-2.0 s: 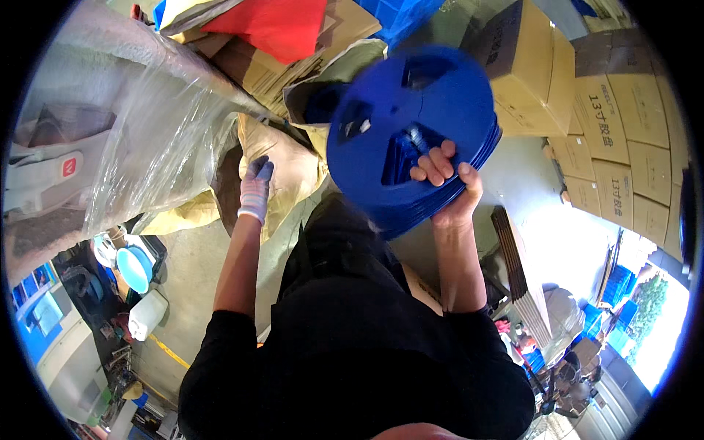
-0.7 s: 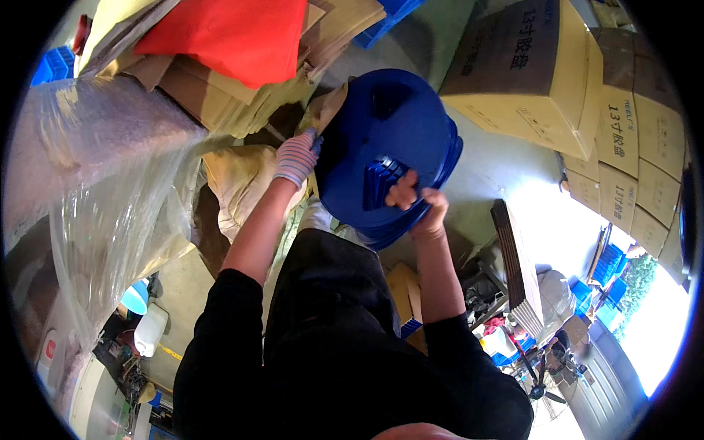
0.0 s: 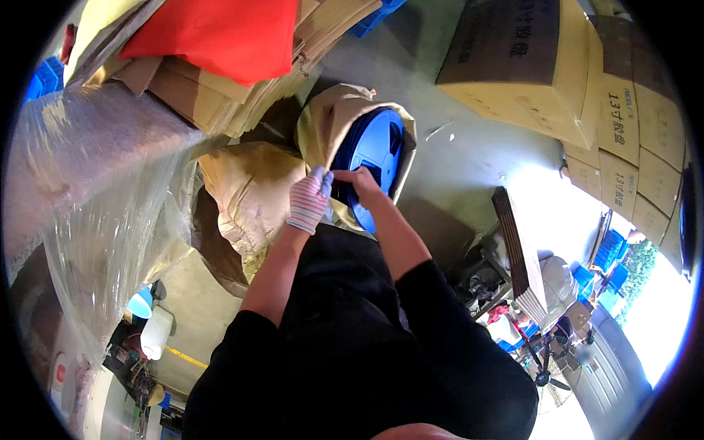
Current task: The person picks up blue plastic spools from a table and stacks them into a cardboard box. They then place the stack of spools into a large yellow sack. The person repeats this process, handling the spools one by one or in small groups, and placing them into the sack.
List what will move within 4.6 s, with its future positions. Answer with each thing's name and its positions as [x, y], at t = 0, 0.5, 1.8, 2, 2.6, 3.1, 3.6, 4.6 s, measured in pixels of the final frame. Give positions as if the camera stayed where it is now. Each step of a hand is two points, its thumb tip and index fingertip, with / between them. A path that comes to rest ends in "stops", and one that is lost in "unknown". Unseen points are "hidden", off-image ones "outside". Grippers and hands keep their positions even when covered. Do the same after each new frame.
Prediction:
stack of dark blue spools: [372, 159] [385, 169] [334, 123] [334, 123] hidden hidden hidden hidden
large yellow sack: [341, 137] [352, 136] [345, 144] [385, 162] hidden hidden hidden hidden
stack of blue spools: hidden hidden hidden hidden [384, 384] [384, 384] [384, 384] [372, 375]
left hand: [327, 170]/[320, 174] [325, 183]/[317, 187] [246, 132]/[234, 127] [265, 140]/[247, 114] [380, 317]/[391, 309] [377, 357]/[382, 354] [383, 356]/[387, 352] [368, 347]/[373, 340]
right hand: [333, 176]/[332, 179] [316, 168]/[327, 163] [392, 156]/[409, 140] [402, 232]/[417, 224] [299, 352]/[297, 349] [348, 372]/[346, 369] [384, 377]/[388, 383] [387, 362]/[384, 363]

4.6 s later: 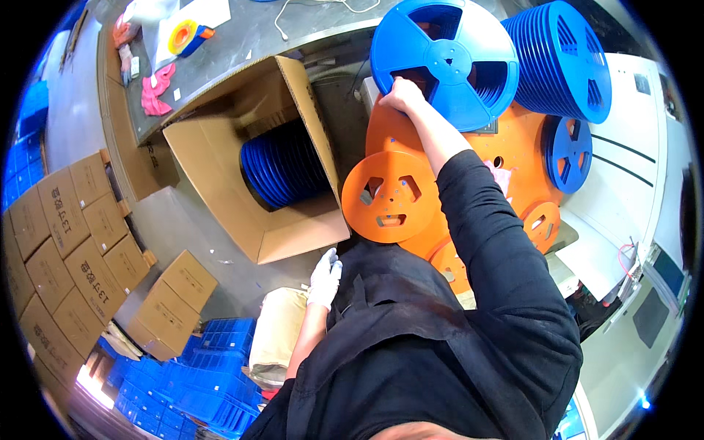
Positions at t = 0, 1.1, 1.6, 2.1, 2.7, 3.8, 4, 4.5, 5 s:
stack of blue spools: [445, 68] [444, 251] [454, 281] [466, 329] [453, 339] [450, 349] [458, 353] [472, 358] [456, 359]
blue plastic spool: hidden hidden hidden [421, 284] [432, 295] [406, 195] [400, 182] [372, 225] [372, 225]
blue plastic spool: hidden hidden hidden hidden hidden [452, 341] [456, 342] [474, 347] [432, 293]
left hand: [338, 262]/[333, 248] [297, 242]/[295, 221] [353, 232]/[366, 210] [409, 297]/[426, 262] [400, 280]/[438, 282] [396, 207]/[395, 168] [394, 192]/[389, 157] [431, 296]/[450, 266] [406, 320]/[430, 310]
right hand: [382, 103]/[399, 84] [509, 308]/[495, 293] [494, 357]/[486, 344] [465, 368]/[461, 337] [472, 376]/[469, 368] [465, 390]/[464, 380] [465, 400]/[465, 387] [467, 420]/[464, 405] [469, 388]/[461, 375]

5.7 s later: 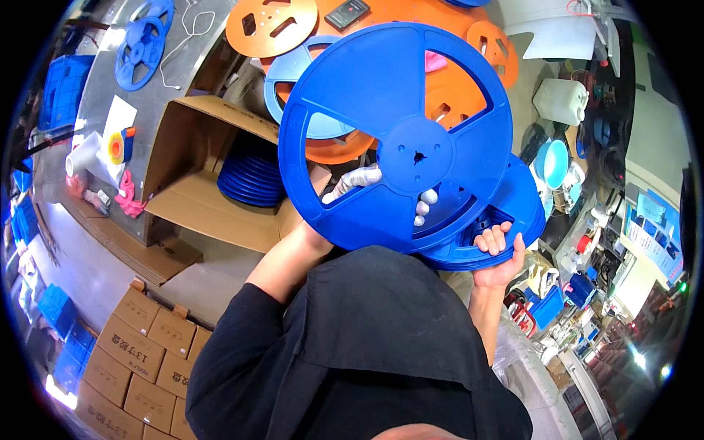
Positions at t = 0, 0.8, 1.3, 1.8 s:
stack of blue spools: [497, 218] [457, 188] [433, 168] [413, 161]
blue plastic spool: [403, 143] [308, 104] [231, 218] [219, 246]
left hand: [379, 168]/[424, 170] [280, 109]/[344, 96] [227, 230]/[253, 203] [217, 269]/[231, 229]
right hand: [520, 233]/[508, 227] [517, 202]/[503, 197] [506, 166]/[490, 162] [491, 151]/[474, 144]

